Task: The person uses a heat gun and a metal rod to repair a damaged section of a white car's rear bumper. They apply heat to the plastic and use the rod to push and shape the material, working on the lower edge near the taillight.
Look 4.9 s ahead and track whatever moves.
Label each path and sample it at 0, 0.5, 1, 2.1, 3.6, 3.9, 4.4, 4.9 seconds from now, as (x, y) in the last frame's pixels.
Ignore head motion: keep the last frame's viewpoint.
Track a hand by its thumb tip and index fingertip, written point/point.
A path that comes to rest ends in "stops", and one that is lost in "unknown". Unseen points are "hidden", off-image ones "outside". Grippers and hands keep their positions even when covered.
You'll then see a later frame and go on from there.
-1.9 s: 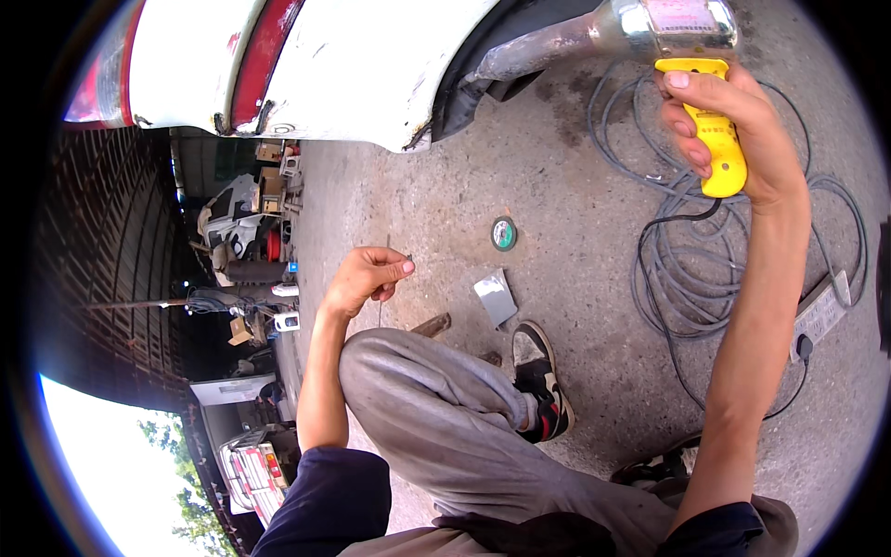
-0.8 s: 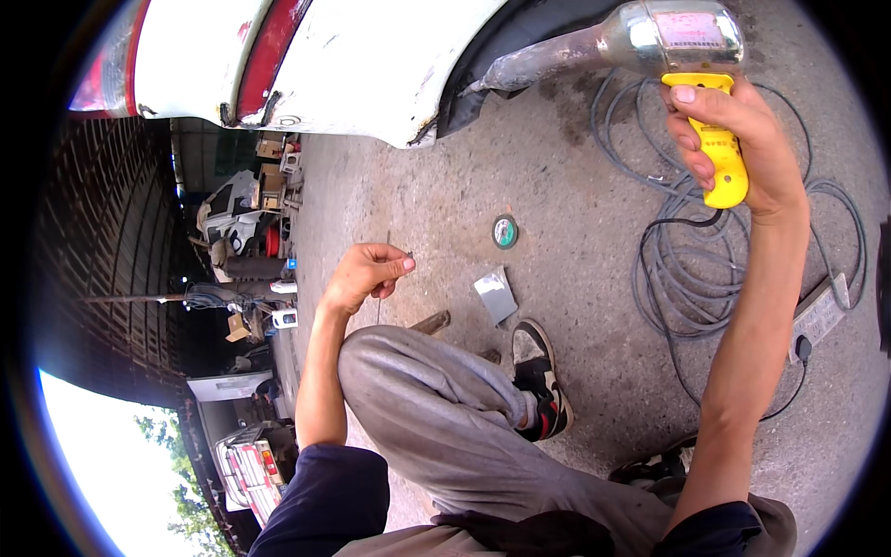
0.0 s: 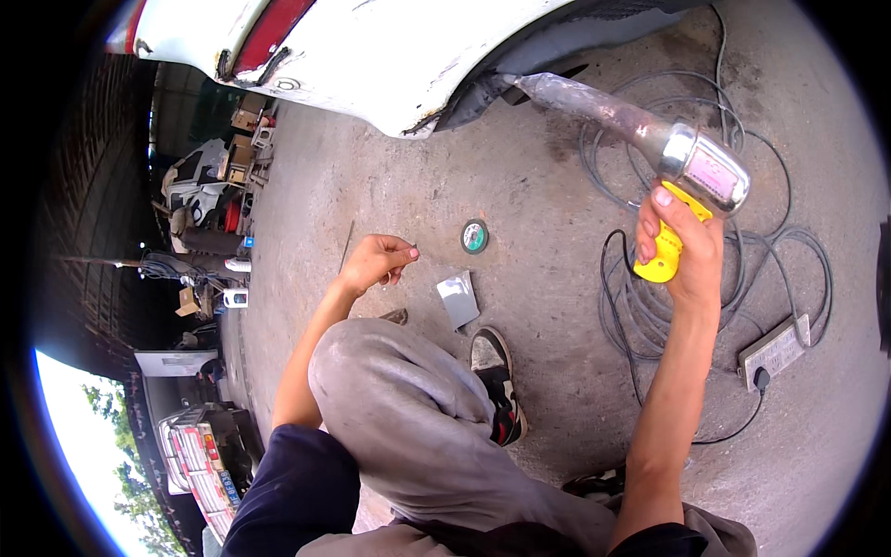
heat gun with yellow handle: (668, 153) (647, 202) (563, 183) (570, 184) (659, 201) (635, 214) (589, 230) (579, 215)
long thin dark rod: (344, 253) (344, 253) (344, 253) (354, 260) (412, 198) (451, 292) (456, 255) (454, 249)
left hand: (417, 256)/(412, 263) (437, 284)/(437, 285) (336, 287)/(335, 286) (374, 227)/(375, 223) (461, 137)/(467, 157) (477, 136)/(493, 157) (463, 141)/(480, 170) (466, 140)/(480, 163)
right hand: (664, 191)/(656, 195) (659, 231)/(661, 235) (574, 201)/(577, 212) (580, 198)/(578, 210) (653, 238)/(641, 238) (625, 247)/(612, 245) (576, 262)/(564, 263) (567, 250)/(555, 252)

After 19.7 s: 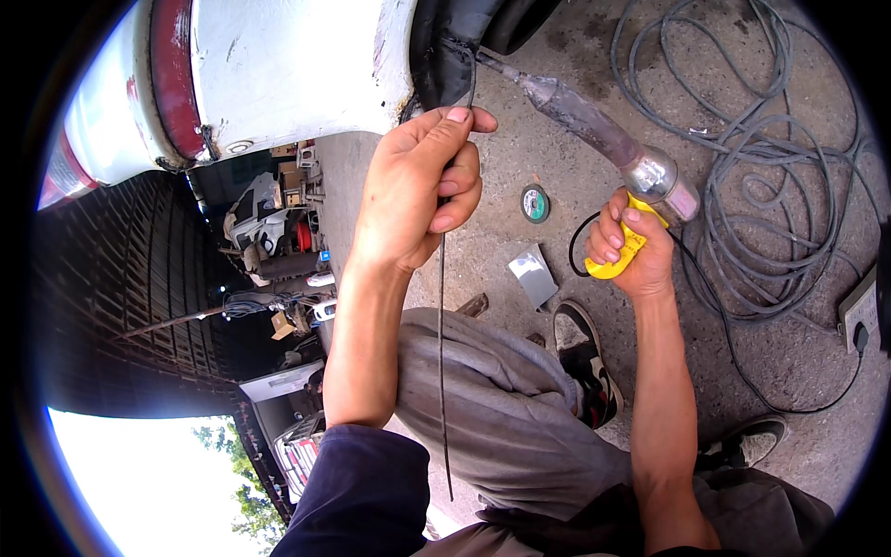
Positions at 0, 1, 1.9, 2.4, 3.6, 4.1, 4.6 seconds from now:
heat gun with yellow handle: (640, 166) (647, 161) (657, 149) (659, 143) (654, 105) stops
long thin dark rod: (443, 276) (450, 275) (464, 275) (476, 278) (524, 261) (528, 257) (533, 257)
left hand: (460, 108)/(495, 125) (467, 105)/(502, 122) (477, 103)/(506, 120) (485, 99)/(512, 120) (504, 96)/(530, 115) stops
right hand: (632, 208)/(620, 214) (640, 206)/(629, 210) (654, 194)/(642, 199) (660, 185)/(647, 191) (667, 144)/(658, 156) stops

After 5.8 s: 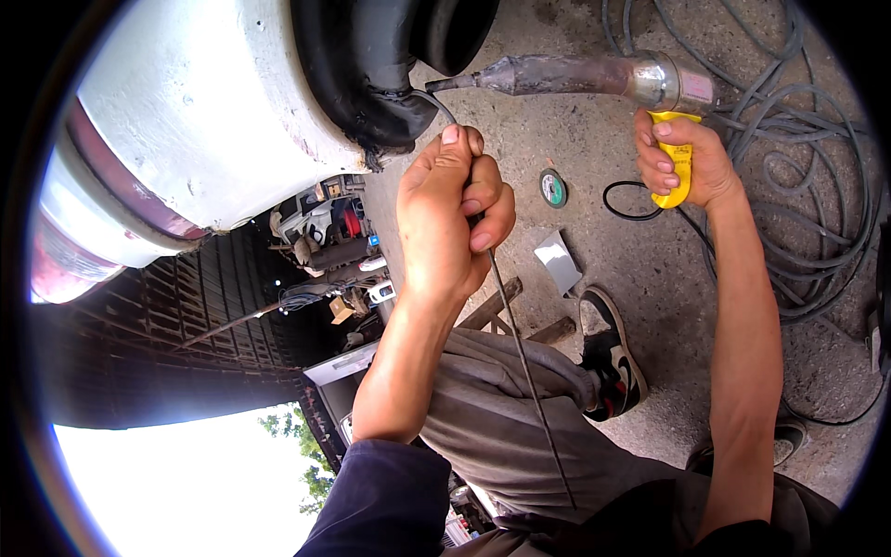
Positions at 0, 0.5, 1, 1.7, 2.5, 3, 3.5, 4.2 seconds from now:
heat gun with yellow handle: hidden (640, 82) (681, 96) hidden (654, 175) (645, 172) stops
long thin dark rod: (503, 290) (509, 291) (514, 292) (580, 197) (575, 157) stops

